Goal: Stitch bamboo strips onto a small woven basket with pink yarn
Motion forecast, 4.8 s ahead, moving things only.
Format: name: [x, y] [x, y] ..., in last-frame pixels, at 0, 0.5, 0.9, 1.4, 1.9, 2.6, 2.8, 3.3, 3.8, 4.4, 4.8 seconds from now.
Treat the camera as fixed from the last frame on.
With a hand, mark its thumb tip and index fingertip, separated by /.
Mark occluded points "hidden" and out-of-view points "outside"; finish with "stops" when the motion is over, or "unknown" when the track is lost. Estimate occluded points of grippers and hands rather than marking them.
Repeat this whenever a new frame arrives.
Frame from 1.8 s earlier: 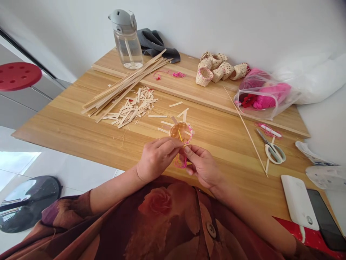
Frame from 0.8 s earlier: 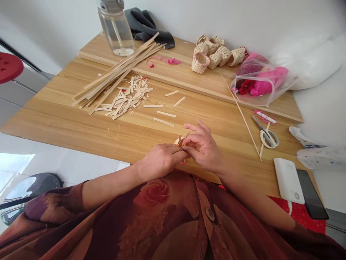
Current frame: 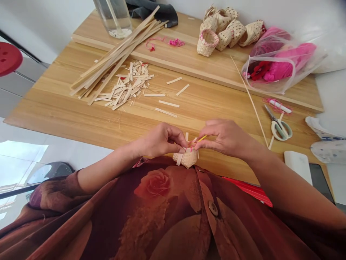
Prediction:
small unfinished woven bamboo basket: [187, 157] [188, 155] [186, 151] [187, 156] [188, 152] [193, 152] [193, 151] [194, 149] [189, 166] [191, 168] [190, 172]
yellow needle threaded with pink yarn: [202, 138] [198, 131] [205, 147] [210, 150] [210, 179] [211, 189] [204, 210] [216, 191] [214, 141] [214, 141] [214, 146]
left hand: [187, 153]/[187, 151] [188, 152]/[189, 149] [192, 154]/[188, 142] [189, 163]/[184, 143] [186, 165]/[179, 150] [187, 163]/[185, 155] [184, 159]/[174, 155] [186, 159]/[187, 156] [190, 157]/[193, 156] [194, 159]/[194, 158] [193, 159]/[190, 164]
right hand: [194, 146]/[204, 142] [190, 136]/[201, 142] [192, 141]/[205, 152] [191, 151]/[207, 160] [188, 168]/[205, 176] [190, 170]/[205, 179] [191, 176]/[199, 188] [191, 168]/[204, 180] [195, 145]/[210, 155] [193, 147]/[209, 155] [194, 150]/[209, 160]

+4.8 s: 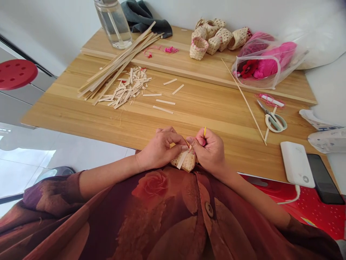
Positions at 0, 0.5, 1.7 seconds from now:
small unfinished woven bamboo basket: [184, 158] [184, 169] [186, 168]
yellow needle threaded with pink yarn: [205, 133] [200, 144] [256, 115]
left hand: [187, 146]/[185, 151] [190, 154]/[189, 157] [190, 155]/[190, 159]
right hand: [187, 138]/[201, 146] [186, 158]/[193, 144] [238, 122]/[213, 118]

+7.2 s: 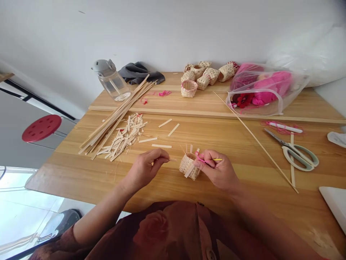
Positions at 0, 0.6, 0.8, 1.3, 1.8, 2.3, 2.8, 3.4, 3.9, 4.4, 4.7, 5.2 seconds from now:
small unfinished woven bamboo basket: [190, 166] [189, 174] [188, 175] [187, 174] [187, 174] [186, 175] [188, 177] [187, 178] [183, 179] [177, 194] [177, 201] [175, 211]
yellow needle threaded with pink yarn: [217, 160] [214, 162] [214, 164] [214, 166] [213, 167] [212, 167] [212, 165] [214, 172] [213, 183] [209, 210] [208, 214] [208, 225]
left hand: [166, 158]/[168, 160] [182, 162]/[188, 164] [183, 163]/[191, 165] [177, 162]/[184, 165] [181, 167]/[184, 168] [183, 164]/[188, 167] [189, 175]/[191, 168] [190, 177]/[191, 172] [178, 176]/[182, 160] [170, 195]/[174, 180] [164, 200]/[167, 196] [171, 207]/[167, 199]
right hand: [196, 161]/[215, 166] [193, 164]/[213, 169] [192, 166]/[212, 171] [192, 168]/[212, 173] [191, 169]/[211, 174] [191, 170]/[211, 174] [190, 169]/[211, 173] [189, 173]/[210, 177] [189, 182]/[207, 184] [185, 200]/[203, 208] [184, 202]/[202, 214] [183, 216]/[201, 224]

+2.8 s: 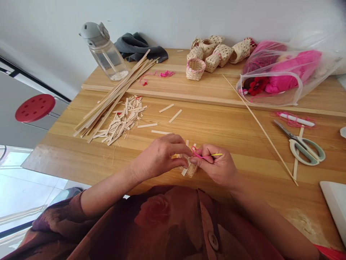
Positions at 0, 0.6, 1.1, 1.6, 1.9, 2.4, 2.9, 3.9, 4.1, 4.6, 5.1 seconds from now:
small unfinished woven bamboo basket: [189, 165] [188, 166] [184, 167] [177, 182] [177, 188] [174, 197] [174, 200] [175, 204] [175, 208] [176, 210] [180, 213]
yellow needle threaded with pink yarn: [216, 155] [217, 162] [215, 172] [210, 199] [208, 203] [208, 213] [207, 214] [212, 207] stops
left hand: [191, 163]/[193, 156] [191, 165]/[193, 161] [179, 164]/[184, 147] [169, 182]/[174, 168] [163, 186]/[167, 183] [170, 193]/[166, 185] [168, 197]/[168, 188] [172, 205]/[179, 205] [173, 210]/[179, 205] [179, 210]/[179, 205] [182, 208]/[183, 206]
right hand: [192, 158]/[213, 163] [190, 161]/[213, 166] [190, 170]/[209, 173] [185, 188]/[203, 196] [184, 190]/[202, 203] [182, 202]/[200, 212] [181, 204]/[200, 213] [182, 205]/[206, 207] [182, 206]/[206, 208] stops

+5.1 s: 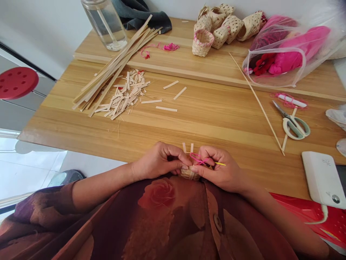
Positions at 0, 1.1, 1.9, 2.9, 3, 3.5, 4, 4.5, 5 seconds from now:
small unfinished woven bamboo basket: [189, 171] [193, 170] [191, 171] [190, 171] [186, 168] [195, 139] [187, 127] [184, 130] [183, 131]
yellow needle threaded with pink yarn: [220, 164] [223, 153] [206, 146] [200, 156] [195, 171] [188, 168] [207, 166] [209, 145] [187, 141]
left hand: [191, 167]/[191, 168] [193, 168]/[194, 170] [192, 166]/[191, 169] [190, 163]/[187, 165] [188, 158]/[189, 160] [194, 145]/[190, 145] [184, 129]/[177, 130] [181, 133]/[175, 134] [180, 136]/[174, 136]
right hand: [194, 166]/[216, 166] [200, 146]/[201, 161] [189, 142]/[197, 155] [185, 151]/[195, 165] [185, 159]/[192, 170] [193, 157]/[188, 159] [188, 158]/[186, 139] [192, 147]/[183, 141] [191, 151]/[187, 153]

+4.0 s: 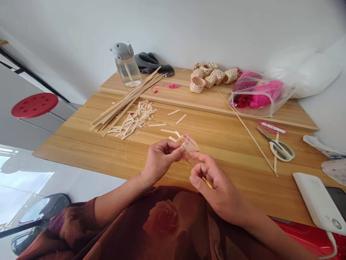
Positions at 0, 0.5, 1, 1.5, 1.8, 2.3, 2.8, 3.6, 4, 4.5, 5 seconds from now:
small unfinished woven bamboo basket: [188, 147] [186, 149] [186, 150] [188, 154] [185, 151] [187, 156] [191, 160] [187, 158] [184, 155] [188, 159] [189, 157]
yellow needle threaded with pink yarn: [207, 182] [207, 162] [189, 159] [186, 164] [185, 164] [192, 196] [192, 199] [189, 191] [203, 176] [189, 174] [186, 164]
left hand: [186, 148]/[180, 149] [183, 152]/[178, 153] [183, 155]/[177, 155] [184, 161]/[177, 160] [183, 162]/[177, 161] [179, 184]/[187, 179] [187, 190]/[192, 184] [185, 181]/[187, 177] [176, 180]/[185, 174] [183, 164]/[180, 163] [183, 162]/[179, 162]
right hand: [190, 174]/[188, 157] [193, 163]/[185, 159] [192, 168]/[189, 170] [189, 170]/[190, 181] [188, 170]/[191, 184] [193, 179]/[193, 191] [193, 183]/[190, 192] [191, 179]/[185, 184] [206, 182]/[201, 176] [197, 175]/[194, 176] [192, 170]/[191, 175]

